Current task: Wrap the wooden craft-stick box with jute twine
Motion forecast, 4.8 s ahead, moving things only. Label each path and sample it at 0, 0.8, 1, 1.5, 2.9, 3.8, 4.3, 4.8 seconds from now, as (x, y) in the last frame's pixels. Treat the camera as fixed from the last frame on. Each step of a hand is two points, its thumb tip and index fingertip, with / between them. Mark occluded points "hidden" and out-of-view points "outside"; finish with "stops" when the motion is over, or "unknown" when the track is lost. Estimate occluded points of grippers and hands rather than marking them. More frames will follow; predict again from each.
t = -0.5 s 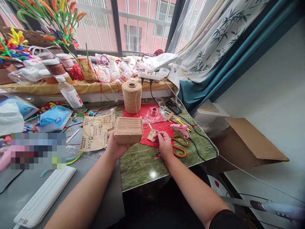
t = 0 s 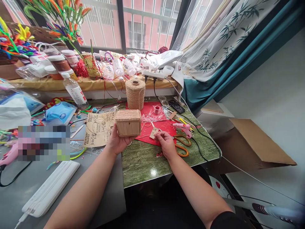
twine-wrapped craft-stick box: (128, 123) (135, 126) (141, 136) (145, 135) (148, 138) stops
loose strand of jute twine: (148, 136) (156, 131) (156, 135) (152, 145) (143, 157) (154, 146) (155, 146) (157, 146)
left hand: (116, 122)/(130, 119) (132, 132)/(132, 121) (138, 144)/(138, 123) (143, 146)/(141, 124) (150, 149)/(154, 142) (136, 144)/(135, 146) stops
right hand: (158, 135)/(157, 136) (161, 136)/(160, 134) (158, 141)/(156, 138) (152, 145)/(151, 144) (133, 184)/(131, 184) (153, 146)/(154, 143) (157, 145)/(157, 145) (158, 145)/(158, 144)

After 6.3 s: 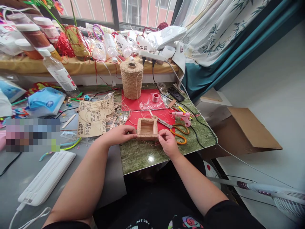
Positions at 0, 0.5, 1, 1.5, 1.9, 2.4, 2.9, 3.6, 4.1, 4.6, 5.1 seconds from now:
twine-wrapped craft-stick box: (147, 129) (148, 130) (147, 129) (149, 128) (148, 127) (148, 127) (149, 124) (135, 118) (132, 120) (128, 123) (129, 123)
loose strand of jute twine: (158, 136) (158, 137) (157, 136) (159, 136) (157, 134) (158, 133) (156, 136) (143, 123) (147, 121) (147, 120) (149, 122)
left hand: (137, 136)/(133, 138) (136, 136)/(131, 138) (136, 135)/(134, 137) (136, 134)/(134, 136) (138, 131)/(136, 133) (138, 130)/(135, 130) (141, 129)/(142, 125) (139, 126)/(128, 111) unknown
right hand: (159, 135)/(160, 137) (160, 137)/(161, 138) (158, 138)/(160, 137) (161, 136)/(161, 136) (160, 134)/(158, 129) (159, 134)/(158, 130) (159, 134)/(158, 130) (144, 125)/(144, 123) (149, 123)/(148, 123) (152, 124)/(151, 124) (154, 125)/(153, 126)

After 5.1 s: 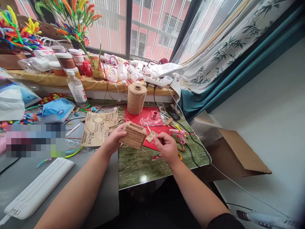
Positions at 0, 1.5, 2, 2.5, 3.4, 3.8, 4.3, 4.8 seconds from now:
twine-wrapped craft-stick box: (133, 135) hidden (131, 149) (134, 166) (135, 131) (140, 133) (148, 139) (146, 138)
loose strand of jute twine: (151, 136) (153, 144) (153, 146) (149, 159) (142, 147) (140, 163) (145, 170) (150, 168)
right hand: (155, 139)/(154, 140) (154, 146)/(153, 146) (154, 148)/(153, 148) (152, 166)/(151, 165) (151, 147)/(150, 141) (147, 168)/(147, 164) (146, 149)/(146, 143) (152, 148)/(149, 143)

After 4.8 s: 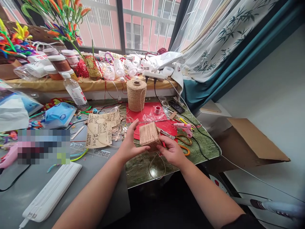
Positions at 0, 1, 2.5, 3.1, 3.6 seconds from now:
small pink hot glue gun: (184, 128) (184, 128) (189, 148) (175, 155) (175, 155)
left hand: (149, 148)/(140, 122) (147, 143)/(143, 126) (149, 149)/(147, 130) stops
right hand: (157, 146)/(153, 140) (160, 142)/(158, 142) (183, 151)/(179, 145) (172, 159)/(170, 158) (171, 159)/(170, 159)

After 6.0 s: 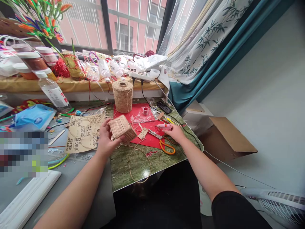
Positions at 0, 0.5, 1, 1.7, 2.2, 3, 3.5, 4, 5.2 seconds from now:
twine-wrapped craft-stick box: (122, 129) (116, 126) (118, 127) (139, 143) (140, 144) (140, 143) (140, 142) (136, 140) (130, 140)
loose strand of jute twine: (139, 164) (139, 163) (139, 164) (149, 165) (151, 162) (149, 162) (151, 164) (157, 161) (149, 139)
left hand: (124, 136)/(112, 120) (124, 133)/(105, 120) (126, 137)/(110, 120) (142, 152)/(143, 133) (142, 148)/(148, 140) (143, 147)/(149, 140) (143, 149)/(147, 140) (135, 139)/(136, 131) (126, 134)/(125, 127)
right hand: (163, 130)/(166, 128) (141, 142)/(145, 146) (144, 141)/(145, 143) (150, 143)/(151, 145) (149, 140)/(151, 145) (148, 143)/(150, 147) (148, 143)/(148, 147) (147, 142)/(146, 145) (146, 142)/(146, 144)

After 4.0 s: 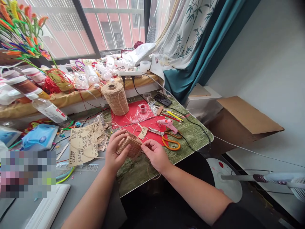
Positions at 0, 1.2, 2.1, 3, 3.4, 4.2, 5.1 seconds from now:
loose strand of jute twine: (151, 168) (139, 145) (141, 142) (145, 139) (141, 141) (144, 145) (144, 140)
left hand: (129, 144)/(128, 136) (118, 141)/(117, 134) (115, 137)/(121, 131) (120, 137)/(124, 135) (142, 156)/(141, 139) (129, 145)/(122, 131) (124, 143)/(123, 132)
right hand: (142, 145)/(143, 148) (141, 146)/(142, 147) (142, 143)/(144, 145) (147, 140)/(145, 140) (142, 143)/(142, 144) (147, 142)/(148, 145) (146, 141)/(145, 137)

